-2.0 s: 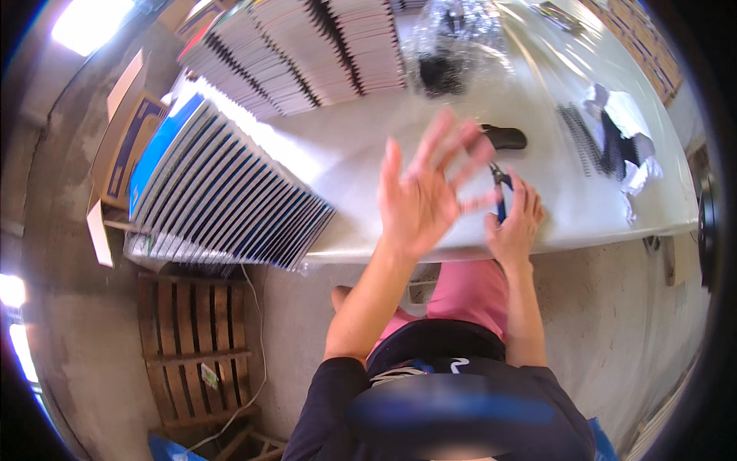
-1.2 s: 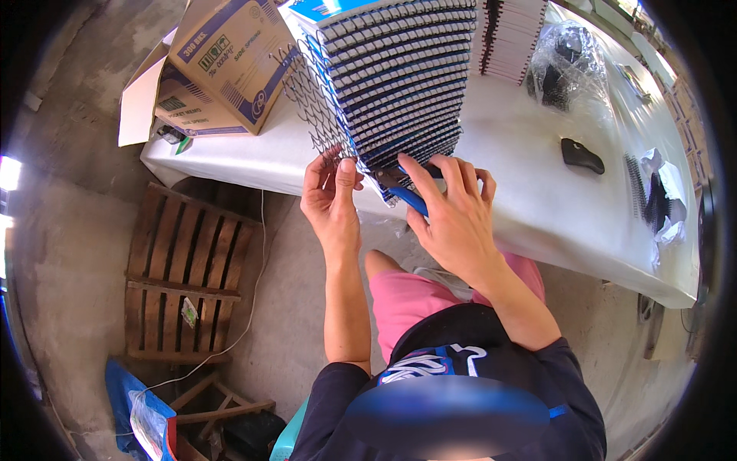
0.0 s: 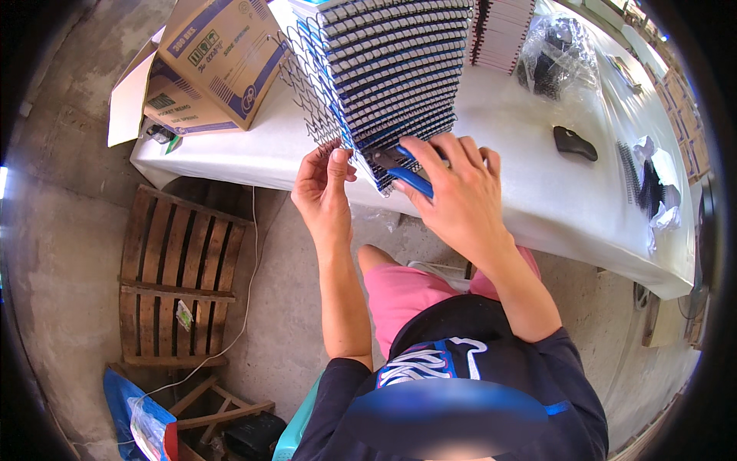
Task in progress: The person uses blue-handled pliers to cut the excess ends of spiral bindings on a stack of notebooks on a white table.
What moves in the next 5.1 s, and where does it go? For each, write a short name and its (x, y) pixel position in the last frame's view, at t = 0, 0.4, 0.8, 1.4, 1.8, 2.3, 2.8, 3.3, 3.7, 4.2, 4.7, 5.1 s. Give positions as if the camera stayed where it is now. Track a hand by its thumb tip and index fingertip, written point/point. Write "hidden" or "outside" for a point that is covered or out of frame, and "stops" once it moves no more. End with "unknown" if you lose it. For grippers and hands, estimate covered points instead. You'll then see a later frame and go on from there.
blue-handled pliers: (403, 165) (390, 158) (394, 160) (390, 151) (383, 152) (389, 146) (387, 146) (388, 140) (385, 143) (393, 132) (383, 133) (392, 125)
bunch of black spiral wire offcuts: hidden hidden hidden hidden hidden hidden (326, 153) (320, 153) (320, 154) (321, 167) (304, 149) (304, 148)
left hand: (337, 149)/(337, 140) (338, 152)/(338, 145) (347, 162)/(330, 154) (288, 139)/(323, 146) (325, 125)/(336, 135) (315, 130)/(334, 134) (327, 130)/(333, 131) (325, 135)/(329, 121) (322, 133)/(331, 127) (284, 139)/(302, 118) (317, 116)/(320, 108) (318, 115)/(321, 104)
right hand: (411, 183)/(412, 146) (401, 180)/(401, 143) (406, 179)/(402, 146) (401, 170)/(400, 132) (401, 172)/(397, 144) (398, 163)/(401, 127) (394, 166)/(396, 130) (397, 162)/(398, 120) (400, 166)/(398, 135) (403, 159)/(402, 109) (399, 156)/(394, 119) (407, 151)/(406, 105)

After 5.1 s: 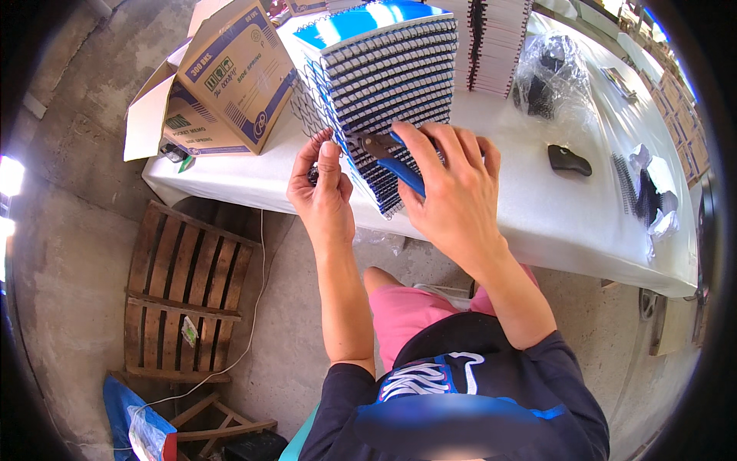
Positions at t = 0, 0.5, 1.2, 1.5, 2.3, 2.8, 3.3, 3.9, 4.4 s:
blue-handled pliers: (393, 153) (385, 154) (441, 171) (588, 206) (579, 179) (396, 147) (389, 147) (390, 147) (384, 148)
bunch of black spiral wire offcuts: (314, 174) (318, 177) (352, 207) (513, 208) hidden hidden hidden hidden hidden
left hand: (326, 144)/(329, 133) (329, 149)/(332, 137) (323, 188)/(345, 171) (513, 187)/(524, 190) (247, 255)/(242, 181) (326, 126)/(325, 118) stops
right hand: (406, 177)/(404, 135) (394, 178)/(395, 136) (433, 191)/(439, 147) (579, 202)/(588, 191) (567, 188)/(578, 159) (405, 174)/(405, 125) (399, 174)/(399, 126) (400, 173)/(402, 126) (385, 166)/(396, 136)

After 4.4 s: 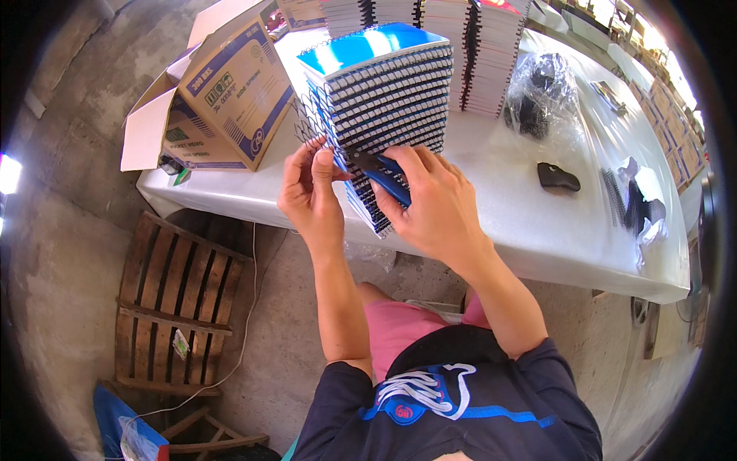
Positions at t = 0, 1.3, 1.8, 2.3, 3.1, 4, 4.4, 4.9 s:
blue-handled pliers: (380, 171) (385, 160) (506, 183) (409, 179) (383, 163) (380, 144) (384, 150) (389, 134)
left hand: (321, 149)/(320, 137) (309, 174)/(300, 167) (291, 168)/(297, 165) (303, 149)/(312, 141) (317, 122)/(326, 141) (317, 119)/(323, 138) (316, 120)/(321, 133) (312, 123)/(313, 119)
right hand: (381, 188)/(392, 159) (395, 181)/(394, 144) (505, 187)/(500, 163) (415, 202)/(403, 145) (381, 183)/(376, 141) (379, 166)/(395, 131) (380, 173)/(393, 139) (387, 158)/(397, 111)

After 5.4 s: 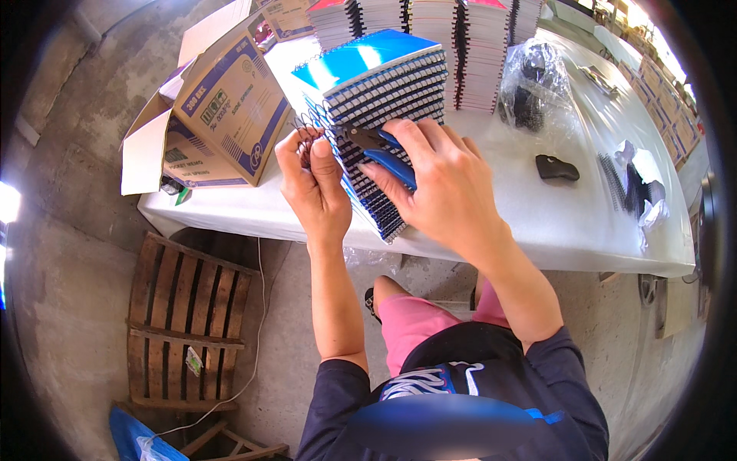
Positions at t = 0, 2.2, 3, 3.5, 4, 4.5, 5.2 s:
blue-handled pliers: (381, 149) (378, 129) (578, 206) (585, 203) (413, 136) (384, 135) (387, 150)
bunch of black spiral wire offcuts: (306, 154) (296, 165) (518, 182) hidden hidden hidden hidden
left hand: (318, 140)/(313, 133) (318, 123)/(310, 114) (517, 157)/(526, 160) (544, 290)/(552, 261) (307, 77)/(343, 60) stops
right hand: (374, 168)/(393, 135) (371, 152)/(392, 113) (567, 200)/(574, 194) (574, 207)/(583, 190) (421, 168)/(397, 127) (391, 160)/(368, 117) (390, 173)/(375, 124)

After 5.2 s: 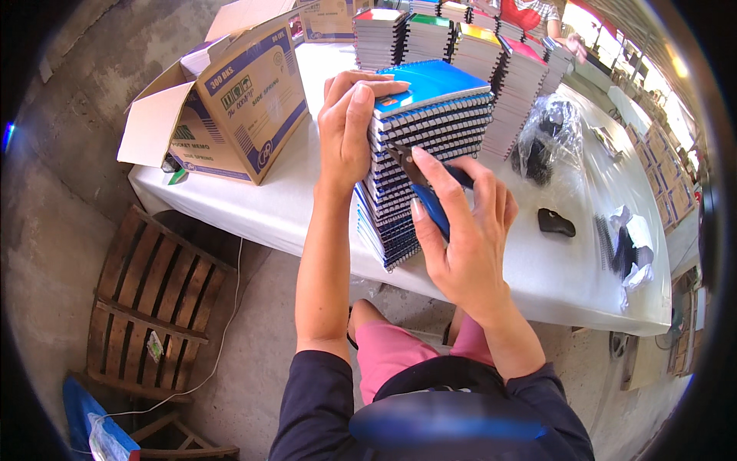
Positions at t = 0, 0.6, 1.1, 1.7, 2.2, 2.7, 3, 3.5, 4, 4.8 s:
blue-handled pliers: (426, 184) (416, 184) (423, 191) (417, 196) (407, 201) (411, 202) (407, 202) (416, 210) (405, 219) (406, 211)
left hand: (360, 89)/(398, 86) (359, 88)/(398, 85) (359, 87)/(396, 85) (358, 85)/(396, 84) (355, 84)/(393, 82) (354, 84)/(393, 82) (355, 83)/(394, 83) (350, 79)/(387, 77) stops
right hand: (423, 207)/(422, 156) (413, 204)/(410, 157) (415, 213)/(426, 162) (410, 216)/(407, 180) (400, 224)/(400, 183) (406, 224)/(414, 178) (403, 222)/(408, 181) (408, 232)/(415, 189) (402, 231)/(398, 194) (405, 237)/(401, 201)

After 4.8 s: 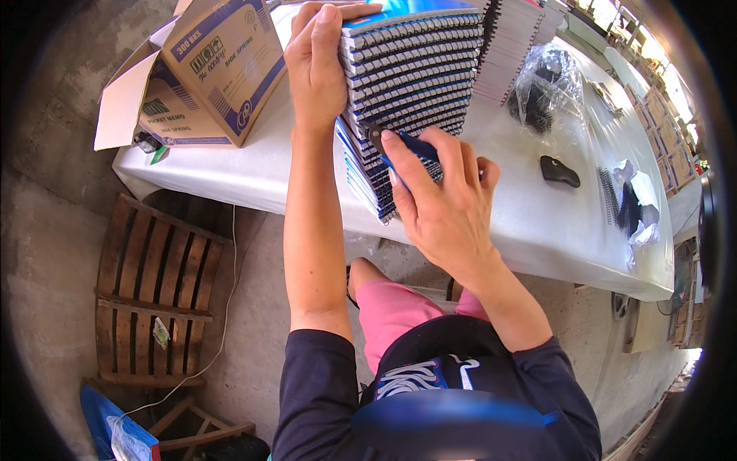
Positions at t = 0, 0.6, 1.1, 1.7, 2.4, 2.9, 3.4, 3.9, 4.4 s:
blue-handled pliers: (398, 153) (410, 168) (394, 180) (399, 180) (397, 187) (400, 187) (398, 193) stops
right hand: (399, 183)/(391, 141) (402, 191)/(403, 150) (395, 193)/(392, 161) (394, 196)/(389, 158) (392, 207)/(387, 169) (398, 206)/(397, 166) (392, 212)/(389, 175) (402, 210)/(398, 174) (395, 214)/(388, 177)

